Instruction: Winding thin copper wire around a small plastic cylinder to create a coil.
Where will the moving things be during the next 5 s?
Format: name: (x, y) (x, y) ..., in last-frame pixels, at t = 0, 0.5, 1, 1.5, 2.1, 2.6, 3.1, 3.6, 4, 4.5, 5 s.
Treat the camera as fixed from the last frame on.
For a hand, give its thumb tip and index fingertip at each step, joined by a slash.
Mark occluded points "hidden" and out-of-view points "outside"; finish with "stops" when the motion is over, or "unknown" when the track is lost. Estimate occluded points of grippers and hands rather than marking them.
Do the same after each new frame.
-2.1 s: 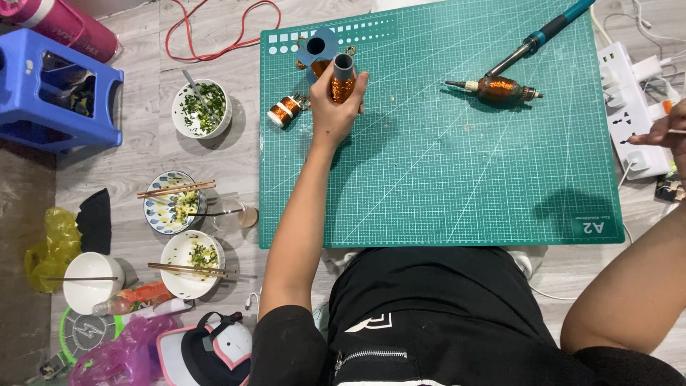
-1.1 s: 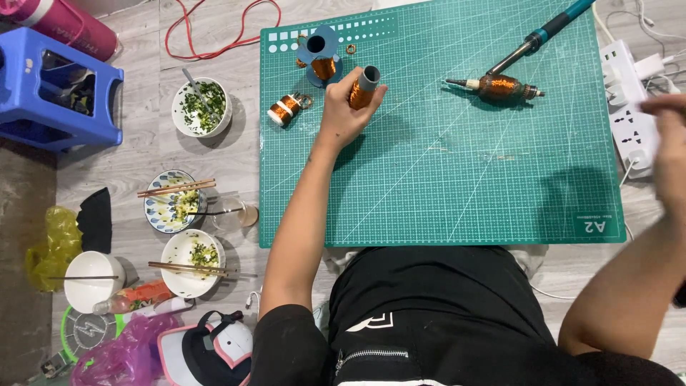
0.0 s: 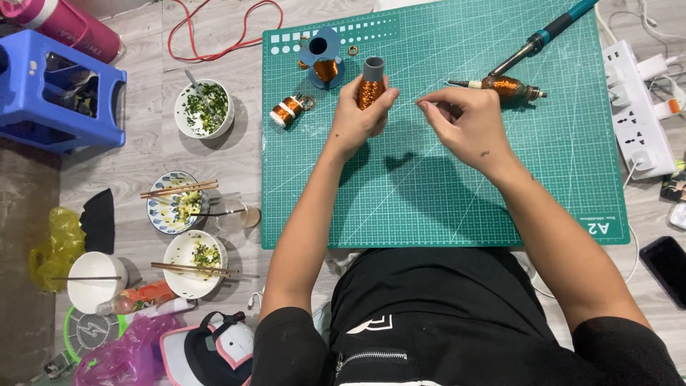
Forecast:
gray plastic tube wound with copper wire: (371, 87) (370, 85) (377, 92) (384, 90) (397, 91) (396, 96) (484, 133) (550, 156) (542, 168) (557, 141) (545, 143)
left hand: (398, 87)/(388, 96) (397, 88)/(387, 90) (409, 103)/(398, 96) (409, 93)/(397, 100) (415, 100)/(405, 91) (420, 104)/(417, 104) (473, 146)/(481, 137) (526, 170)/(530, 161) (516, 179)/(520, 173) (534, 166)/(531, 147) (525, 165)/(520, 151)
right hand: (422, 104)/(418, 103) (430, 99)/(426, 97) (432, 106)/(432, 101) (431, 103)/(425, 102) (430, 104)/(427, 104) (428, 103)/(427, 102) (342, 243)/(364, 262) (335, 259)/(330, 246) (370, 218)/(367, 211) (377, 226)/(376, 222) (342, 243)/(348, 238)

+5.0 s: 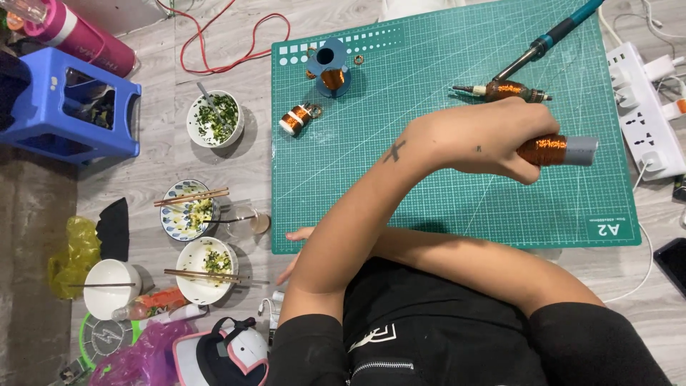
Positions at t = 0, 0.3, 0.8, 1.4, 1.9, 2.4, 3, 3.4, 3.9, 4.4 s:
gray plastic tube wound with copper wire: (549, 150) (542, 122) (436, 96) (414, 95) (410, 97) (419, 104) (418, 112) (418, 113) (415, 110) (395, 89)
left hand: (530, 172)/(524, 158) (524, 147)/(521, 130) (459, 122)/(446, 120) (437, 105)/(434, 99) (434, 106)/(430, 106) (443, 113)/(436, 111) (432, 121)/(438, 106) (436, 124)/(433, 120) (436, 122)/(432, 117) (420, 94)/(416, 95)
right hand: (350, 250)/(355, 245) (352, 248)/(362, 244) (530, 72)/(529, 81) (449, 106)/(447, 104) (457, 106)/(457, 104) (450, 107)/(448, 105) (459, 96)/(459, 96) (447, 121)/(448, 107) (441, 129)/(446, 104) (442, 134)/(446, 111)

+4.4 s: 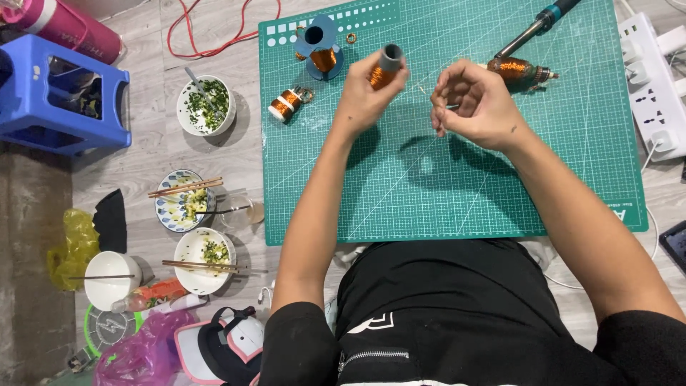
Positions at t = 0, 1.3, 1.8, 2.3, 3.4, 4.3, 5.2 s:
gray plastic tube wound with copper wire: (385, 69) (422, 104) (421, 117) (408, 95) (380, 57) (390, 68) (398, 84)
left hand: (411, 73)/(407, 73) (405, 116)/(419, 94) (404, 131)/(425, 102) (420, 113)/(429, 74) (398, 64)/(394, 39) (411, 76)/(407, 55) (402, 71)/(419, 70)
right hand: (436, 115)/(439, 90) (438, 96)/(433, 89) (448, 92)/(442, 91) (438, 103)/(438, 109) (448, 86)/(441, 77) (440, 91)/(435, 86) (436, 96)/(431, 96)

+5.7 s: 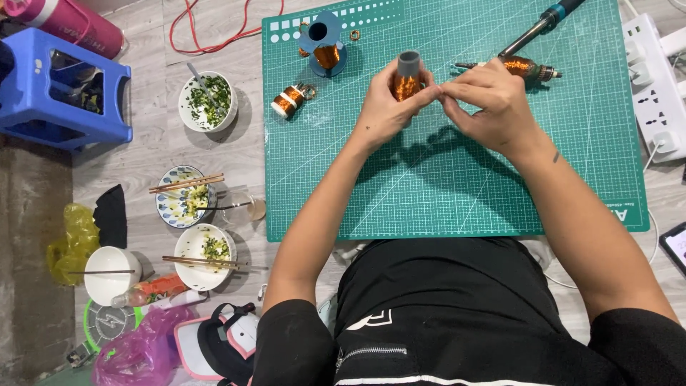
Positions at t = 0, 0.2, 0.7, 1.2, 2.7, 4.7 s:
gray plastic tube wound with copper wire: (406, 80) (405, 80) (396, 81) (370, 72) (368, 71) (373, 75)
left hand: (439, 92)/(431, 76) (434, 85)/(428, 82) (436, 93)/(414, 94) (410, 78)/(387, 83) (404, 74)/(383, 82) (411, 83)/(387, 87)
right hand: (445, 96)/(439, 90) (444, 93)/(443, 87) (447, 93)/(446, 91) (526, 68)/(519, 45) outside/(671, 2) (666, 124)/(645, 130)

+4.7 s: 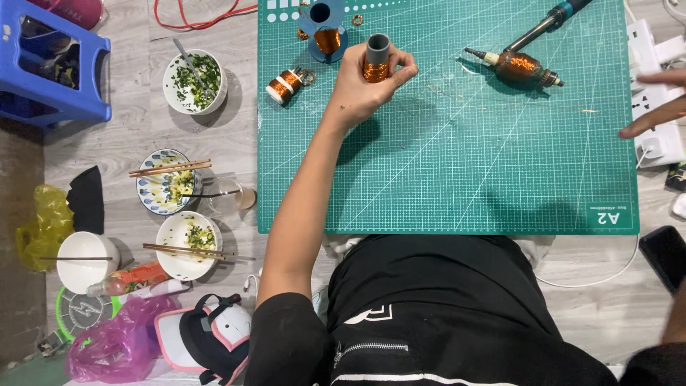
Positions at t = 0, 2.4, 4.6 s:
gray plastic tube wound with copper wire: (376, 63) (362, 51) (190, 44)
left hand: (416, 74)/(390, 78) (399, 53)/(380, 62) (236, 44)/(211, 47)
right hand: (651, 130)/(630, 134) (636, 133)/(612, 141) (657, 107)/(651, 131)

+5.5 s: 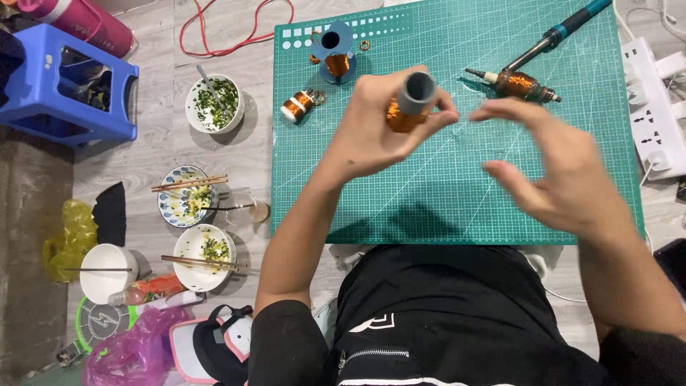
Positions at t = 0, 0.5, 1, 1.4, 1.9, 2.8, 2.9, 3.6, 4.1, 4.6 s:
gray plastic tube wound with copper wire: (408, 105) (404, 101) (393, 96) (392, 105) (424, 145) (441, 158) (427, 135) (399, 141) (381, 142) (375, 150)
left hand: (458, 120)/(447, 113) (446, 116)/(432, 111) (419, 118)/(402, 113) (403, 126)/(399, 116) (409, 145)/(404, 138) (414, 148)/(418, 152) (397, 128)/(403, 135) (373, 140)/(377, 141) (358, 140)/(361, 143) (352, 152)/(356, 147)
right hand: (485, 163)/(494, 103) (447, 142)/(443, 140) (456, 142)/(444, 148) (469, 156)/(460, 153) (456, 138)/(445, 134) (442, 152)/(422, 145) (437, 165)/(428, 174) (420, 178)/(407, 182) (407, 192)/(390, 194) (397, 170)/(391, 183)

